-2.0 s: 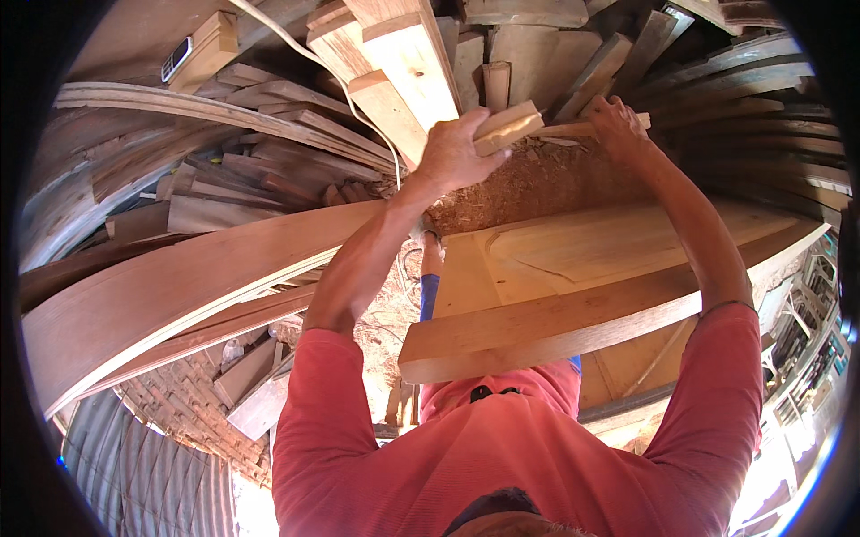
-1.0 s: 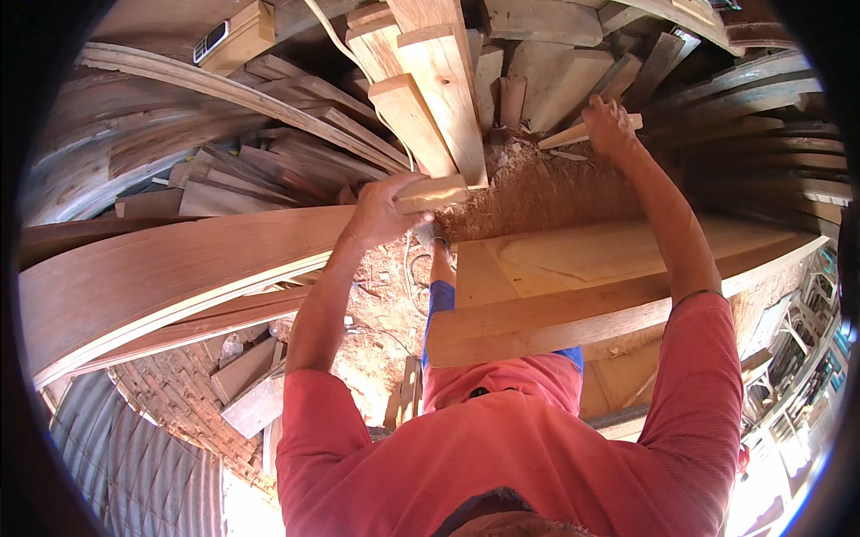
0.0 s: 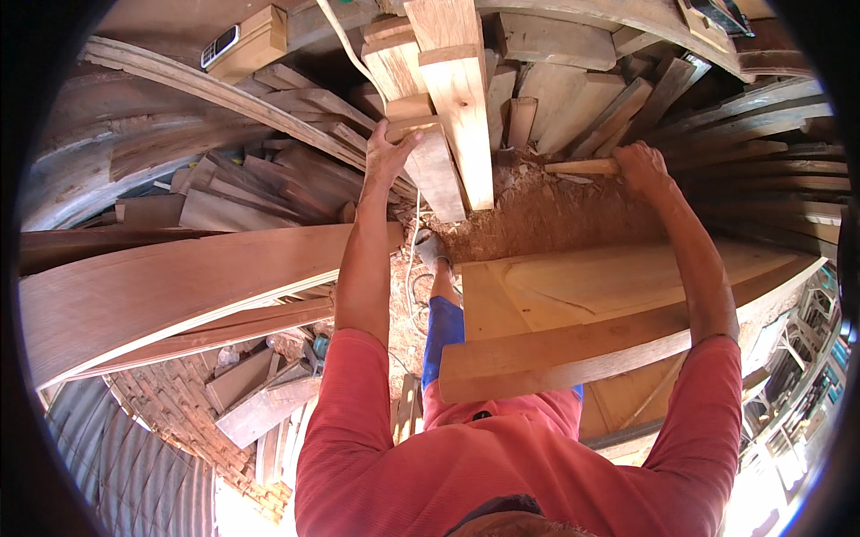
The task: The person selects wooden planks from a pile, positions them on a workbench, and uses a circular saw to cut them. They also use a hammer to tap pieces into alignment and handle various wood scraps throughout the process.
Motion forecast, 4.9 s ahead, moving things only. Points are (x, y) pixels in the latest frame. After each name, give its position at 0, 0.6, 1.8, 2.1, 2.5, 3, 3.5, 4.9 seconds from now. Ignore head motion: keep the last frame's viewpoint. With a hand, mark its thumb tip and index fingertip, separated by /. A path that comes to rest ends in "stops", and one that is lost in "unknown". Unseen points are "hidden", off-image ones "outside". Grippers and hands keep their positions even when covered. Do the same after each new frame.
short wooden plank: (586, 166) (520, 203) (472, 169) (478, 182) (475, 185) (473, 162) (473, 160) (468, 150)
left hand: (420, 135)/(386, 122) (429, 134)/(389, 120) (433, 135)/(392, 120) (420, 151)/(388, 135) (414, 155)/(384, 142) (414, 154)/(380, 134) (414, 155)/(402, 144) (427, 175)/(408, 157)
right hand: (627, 174)/(623, 163) (564, 193)/(561, 188) (480, 143)/(498, 119) (500, 170)/(507, 152) (498, 176)/(502, 156) (493, 128)/(514, 96) (481, 132)/(492, 120) (443, 166)/(456, 147)

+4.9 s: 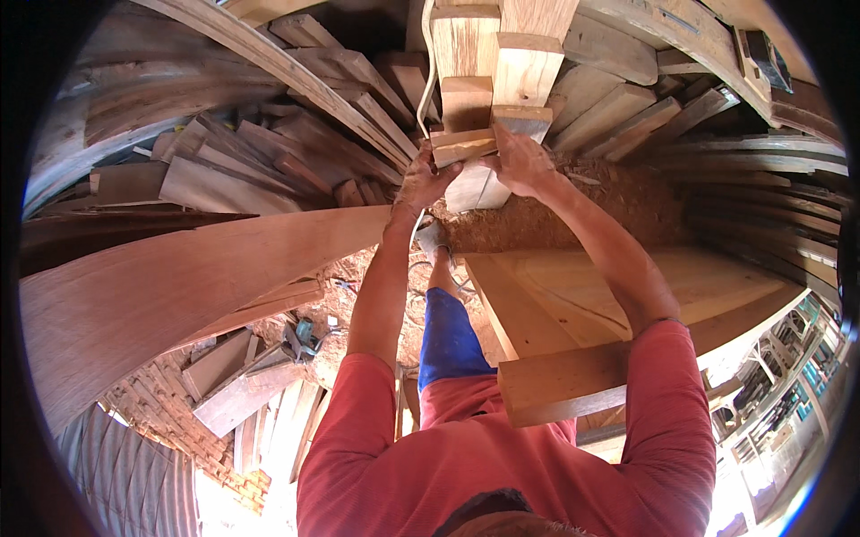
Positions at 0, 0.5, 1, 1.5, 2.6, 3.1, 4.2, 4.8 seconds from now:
short wooden plank: (513, 145) (509, 153) (505, 157) stops
wooden panel door: (598, 322) (598, 322) (598, 322) (598, 322) (605, 292) (635, 300) (554, 380) (565, 317)
left hand: (460, 164)/(437, 140) (451, 134)/(433, 116) (452, 143)/(415, 118) (428, 273)/(413, 261) (461, 222)/(446, 196) (429, 364)/(412, 358) (435, 421)/(432, 431) (442, 432)/(452, 440)
right hand: (484, 158)/(499, 139) (530, 128)/(541, 112) (522, 131)/(538, 119) (690, 212)/(698, 186) (688, 243)/(685, 241) (673, 238)/(671, 226) (625, 223)/(645, 168) (633, 172)/(646, 145)

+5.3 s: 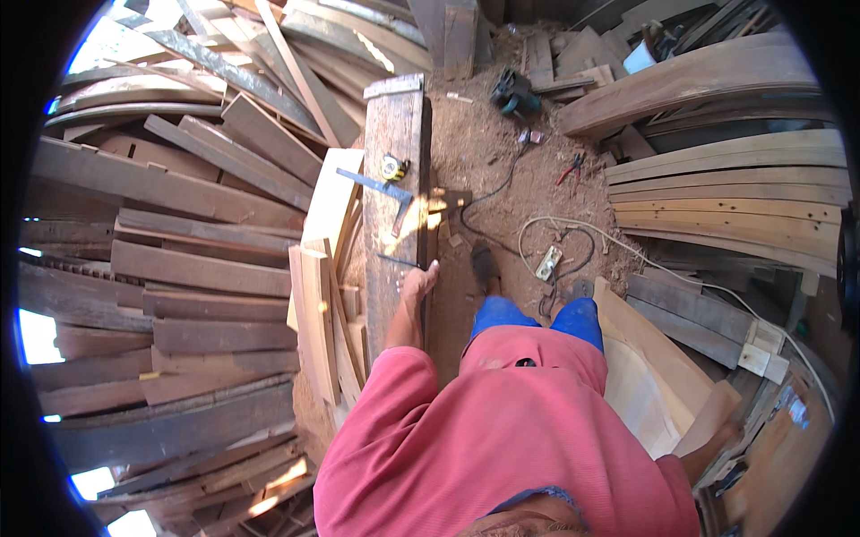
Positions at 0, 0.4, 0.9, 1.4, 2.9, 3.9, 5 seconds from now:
wooden panel door: (656, 383) (653, 435) stops
left hand: (439, 265)/(408, 273) (445, 262)/(415, 274) (428, 288)/(420, 276) (440, 289)/(431, 274) (430, 293)/(426, 278) stops
right hand: (744, 416)/(743, 421) (651, 268)/(651, 269) (538, 252)/(541, 254) (550, 269)/(553, 269) (546, 263)/(549, 266) (547, 268)/(551, 271) (537, 274)/(541, 279)

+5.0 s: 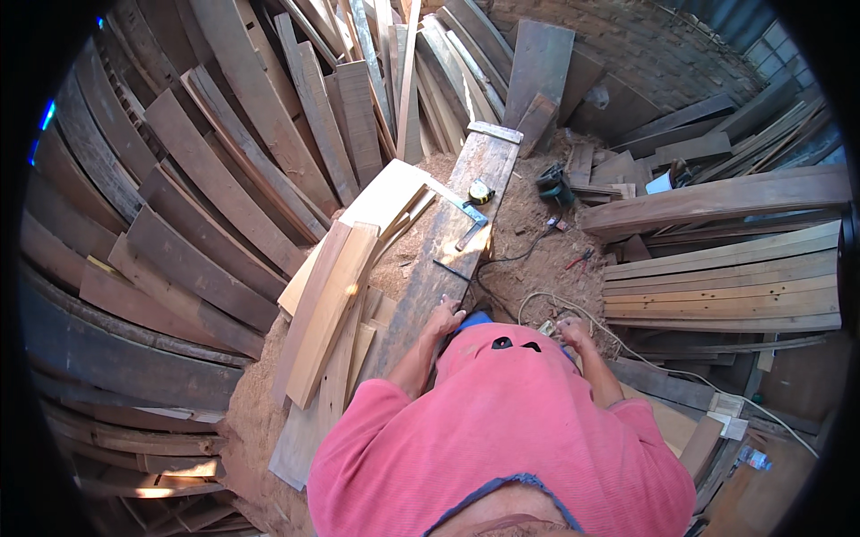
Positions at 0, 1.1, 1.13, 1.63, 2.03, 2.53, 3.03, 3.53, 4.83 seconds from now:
dark pencil: (451, 271) (451, 271) (451, 271) (451, 271) (451, 271) (451, 271) (451, 271) (451, 271) (548, 343)
left hand: (465, 313)/(459, 301) (465, 313)/(459, 303) (464, 314)/(459, 303) (465, 313)/(460, 301) (464, 313)/(459, 301) (464, 313)/(459, 302) (465, 312)/(460, 300) (458, 298)/(452, 286) (467, 251)/(458, 244)
right hand: (557, 323)/(558, 329) (556, 322)/(557, 328) (555, 322)/(557, 328) (557, 323)/(558, 328) (555, 327)/(557, 332) (556, 325)/(557, 330) (558, 324)/(558, 328) (553, 313)/(554, 317) (547, 349)/(547, 355)

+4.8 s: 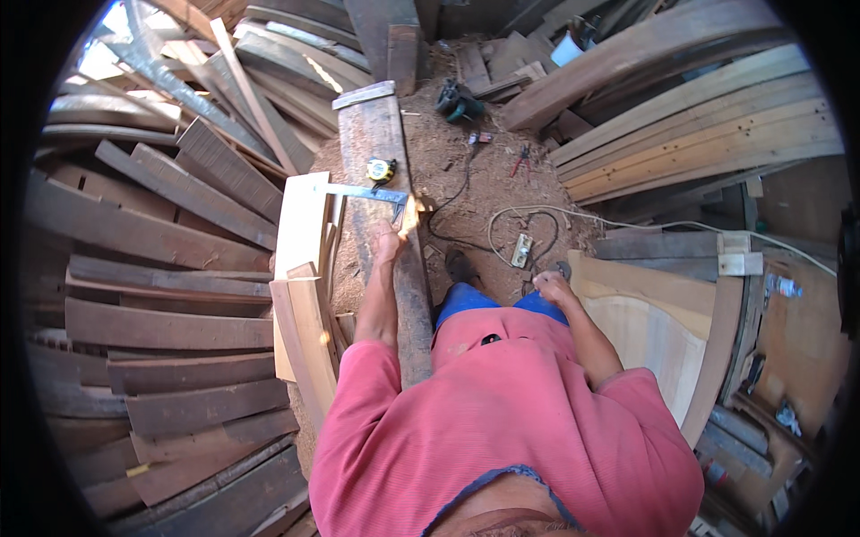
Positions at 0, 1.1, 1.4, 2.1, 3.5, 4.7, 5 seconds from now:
metal try square: (379, 195) (560, 255) (585, 230) (578, 230) (580, 204) hidden hidden
yellow and black tape measure: (380, 170) (380, 170) (378, 173) (494, 285) (554, 177) stops
left hand: (404, 231)/(391, 229) (430, 197)/(412, 173) (387, 183)/(377, 166) (505, 289)/(505, 269) (474, 275)/(466, 270) (433, 289)/(403, 267) (437, 285)/(406, 265)
right hand: (532, 279)/(535, 284) (561, 262)/(561, 264) (587, 241)/(586, 242) (578, 240)/(575, 243) (596, 217)/(600, 212) (550, 251)/(555, 253) (549, 229)/(551, 233)

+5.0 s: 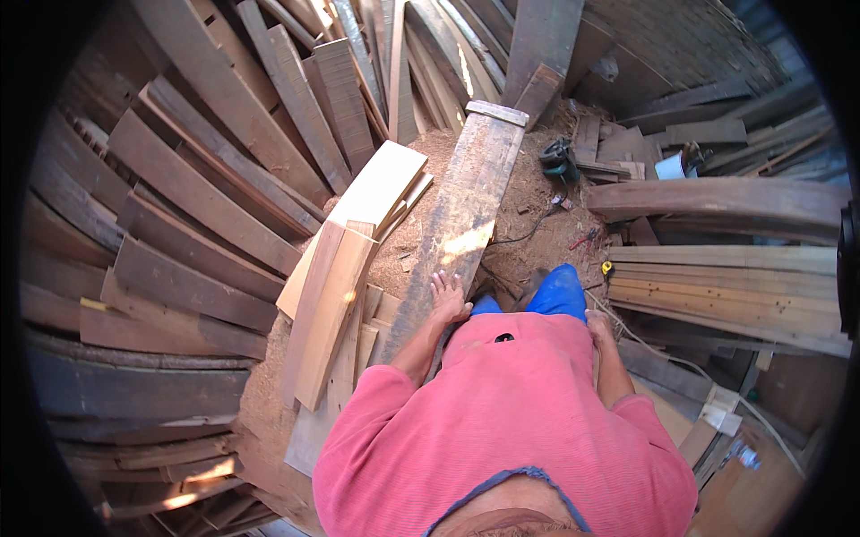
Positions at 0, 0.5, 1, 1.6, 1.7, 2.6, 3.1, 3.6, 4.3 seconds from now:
long golden wooden board: (335, 317) (335, 317) (335, 317) (335, 317) (335, 317) (379, 332) (444, 294) (446, 283) (459, 249)
left hand: (471, 306)/(454, 275) (482, 288)/(452, 277) (507, 263)/(471, 259) (460, 288)/(450, 282) (446, 297)/(440, 295) (358, 358)/(361, 356) (442, 314)/(448, 314) (454, 324)/(418, 293) (461, 298)/(441, 263)
right hand: (588, 310)/(586, 314) (576, 228)/(580, 234) (538, 185)/(543, 189) (434, 228)/(438, 227) (410, 225)/(416, 222) (440, 276)/(440, 275) (488, 190)/(496, 197) (508, 191)/(513, 188) (543, 237)/(549, 241)

